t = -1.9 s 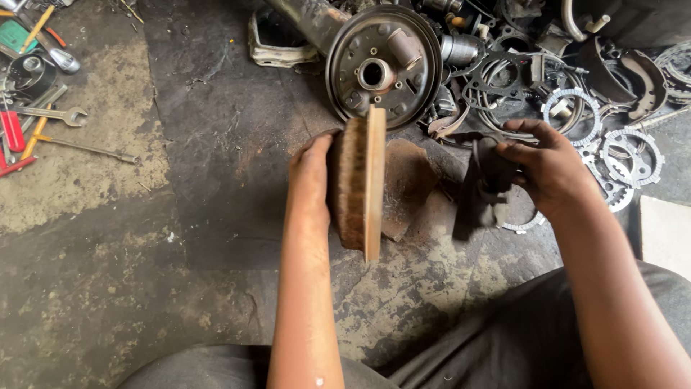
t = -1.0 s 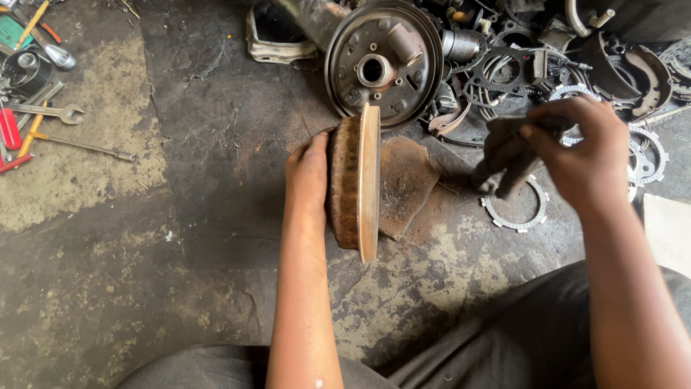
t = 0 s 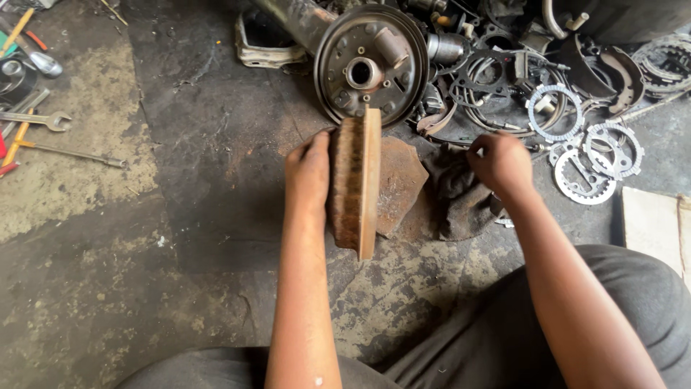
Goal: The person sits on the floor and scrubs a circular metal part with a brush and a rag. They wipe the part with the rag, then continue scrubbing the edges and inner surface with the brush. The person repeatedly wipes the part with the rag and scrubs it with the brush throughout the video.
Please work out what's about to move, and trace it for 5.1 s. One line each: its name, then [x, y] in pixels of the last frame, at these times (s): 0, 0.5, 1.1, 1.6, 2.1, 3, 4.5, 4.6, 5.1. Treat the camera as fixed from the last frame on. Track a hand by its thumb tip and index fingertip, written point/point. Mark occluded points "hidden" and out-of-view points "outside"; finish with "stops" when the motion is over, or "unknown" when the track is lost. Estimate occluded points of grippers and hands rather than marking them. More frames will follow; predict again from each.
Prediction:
rusty brake drum: [355, 183] [388, 193] [393, 196] [386, 188] [392, 188] [387, 183] [344, 128] [348, 116] [383, 91]
dark gray rag: [466, 198] [474, 184] [438, 192] [428, 175] [436, 185] [420, 231] [418, 194] [394, 205] [420, 231]
left hand: [322, 132]/[337, 137] [359, 133]/[368, 131] [370, 133]/[375, 133] [358, 126]/[363, 134] [378, 126]/[378, 132] [371, 113]/[375, 122] [276, 108]/[282, 88] [274, 101]/[279, 74] [318, 69]/[315, 12]
right hand: [470, 154]/[475, 150] [499, 119]/[487, 124] [445, 144]/[460, 142] [423, 214]/[430, 207] [446, 118]/[443, 124] [434, 161]/[443, 151] [402, 192]/[399, 197] [417, 193]/[413, 198] [501, 209]/[492, 219]

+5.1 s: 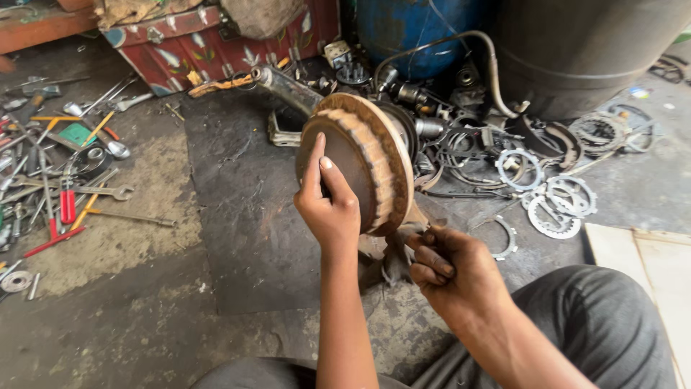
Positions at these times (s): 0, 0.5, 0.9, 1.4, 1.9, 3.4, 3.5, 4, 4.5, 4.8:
rusty brake drum: [355, 163] [367, 199] [378, 213] [384, 217] [383, 220] [361, 235] [360, 242] [357, 231] [359, 229] [351, 227]
dark gray rag: [393, 257] [441, 219] [452, 246] [440, 248] [436, 244] [430, 271] stops
left hand: [321, 154]/[317, 129] [328, 178]/[329, 162] [349, 190]/[350, 177] [351, 203]/[356, 194] [355, 202]/[357, 193] [299, 221]/[314, 225] [297, 223]/[307, 233] [312, 224]/[312, 235] [383, 221]/[375, 224] [402, 256]/[384, 244]
right hand: [439, 231]/[433, 236] [515, 190]/[516, 202] [497, 215]/[484, 224] [467, 224]/[474, 238] [466, 222]/[472, 234] [394, 257]/[390, 261] [392, 257]/[392, 258] [390, 250]/[390, 247] [457, 231]/[474, 223] [448, 267]/[451, 238]

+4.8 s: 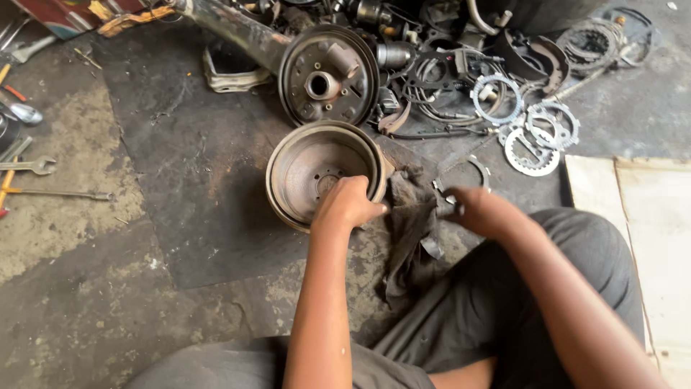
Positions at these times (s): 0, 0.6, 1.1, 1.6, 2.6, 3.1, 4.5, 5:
rusty brake drum: [326, 177] [334, 181] [335, 179] [330, 183] [332, 184] [335, 182] [338, 180] [341, 180]
small brown scrubbing brush: hidden [409, 177] [404, 180] [394, 168] [393, 167] [399, 161] [401, 176] [402, 163]
left hand: [386, 209]/[367, 195] [390, 210]/[371, 189] [389, 212]/[371, 194] [380, 210]/[371, 196] [380, 210]/[375, 201] [380, 210]/[377, 206] stops
right hand: [440, 216]/[445, 181] [427, 253]/[421, 232] [408, 199]/[406, 174] [397, 169]/[396, 176] [389, 164]/[392, 170] [399, 154]/[402, 158] [401, 172]/[406, 179] [403, 159]/[409, 169]

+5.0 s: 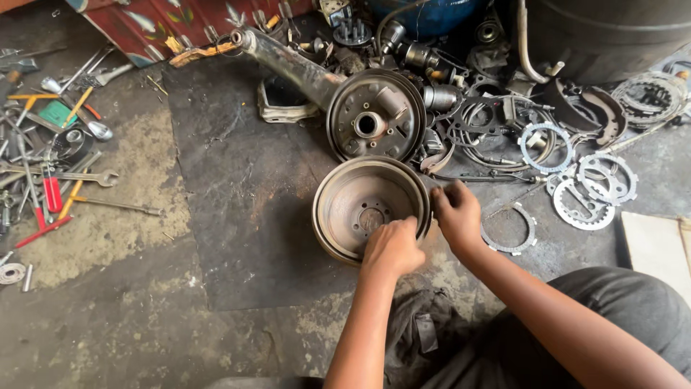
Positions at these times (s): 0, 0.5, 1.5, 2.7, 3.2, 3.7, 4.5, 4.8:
small brown scrubbing brush: [435, 199] [438, 207] [432, 215] [436, 200] [441, 213] [439, 195] [436, 175] [439, 196]
left hand: [408, 250]/[409, 237] [405, 252]/[407, 238] [412, 231]/[410, 226] [418, 244]/[412, 236] [412, 239]/[411, 231] [404, 253]/[403, 244] [418, 231]/[420, 228] [420, 220]/[419, 219]
right hand: [435, 194]/[440, 204] [435, 193]/[442, 203] [436, 206]/[439, 214] [434, 202]/[441, 207] [438, 200]/[445, 207] [436, 193]/[445, 203] [438, 178]/[444, 183] [436, 191]/[445, 198]

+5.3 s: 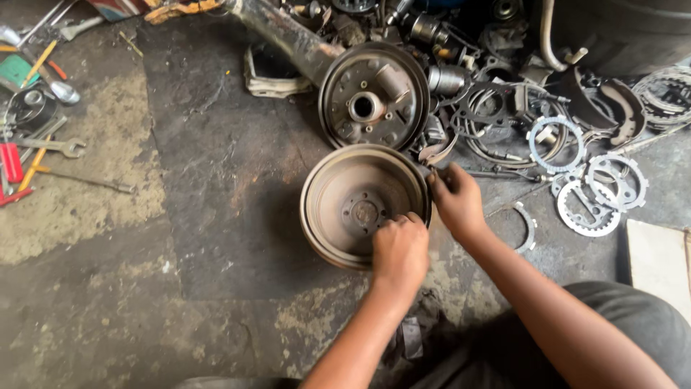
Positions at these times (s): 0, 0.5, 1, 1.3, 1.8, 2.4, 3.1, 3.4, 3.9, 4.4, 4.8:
small brown scrubbing brush: [434, 176] [438, 171] [429, 192] [439, 178] [433, 175] [426, 209] [436, 203] [433, 176] [434, 190] [430, 206] [433, 198]
left hand: [408, 235]/[408, 225] [414, 246]/[412, 232] [400, 239]/[398, 232] [403, 242]/[407, 235] [402, 241]/[404, 223] [408, 226]/[404, 219] [403, 244]/[400, 230] [400, 245]/[403, 237] [394, 252]/[396, 244] [403, 246]/[402, 236] [395, 242]/[398, 231]
right hand: [432, 181]/[442, 190] [434, 172]/[442, 182] [425, 188]/[432, 197] [438, 179]/[441, 185] [433, 176]/[435, 185] [425, 197]/[431, 207] [431, 194]/[438, 206] [430, 174]/[431, 181] [429, 189]/[434, 197] [426, 200]/[431, 210] [432, 192]/[429, 200]

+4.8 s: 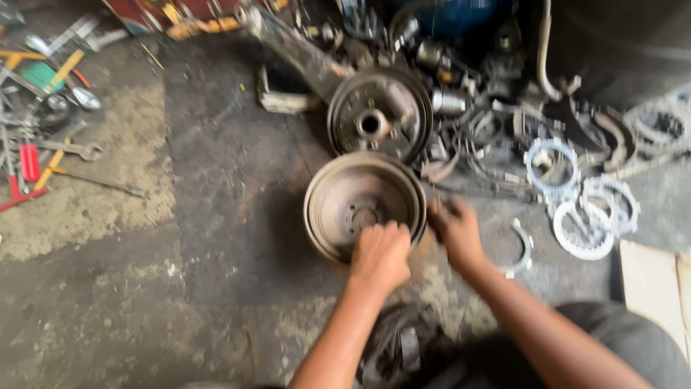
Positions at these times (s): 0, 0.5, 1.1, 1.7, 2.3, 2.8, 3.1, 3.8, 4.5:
rusty brake drum: [365, 209] [356, 228] [368, 211] [371, 207] [370, 219] [367, 208] [368, 214] [382, 210] [375, 215]
small brown scrubbing brush: [433, 210] [422, 235] [433, 183] [444, 206] [441, 213] [434, 194] [435, 217] [450, 200] [439, 188]
left hand: [396, 251]/[400, 241] [399, 255]/[400, 239] [406, 254]/[407, 243] [416, 245]/[415, 241] [418, 234]/[417, 232] [409, 240]/[412, 240] [412, 240]/[414, 240] [419, 261]/[415, 250] [415, 248]/[417, 241]
right hand: [432, 204]/[429, 212] [421, 223]/[425, 231] [432, 186]/[437, 196] [439, 203]/[441, 208] [439, 205]/[441, 215] [432, 187]/[435, 199] [433, 205]/[436, 219] [446, 192]/[448, 206] [436, 182]/[435, 191]

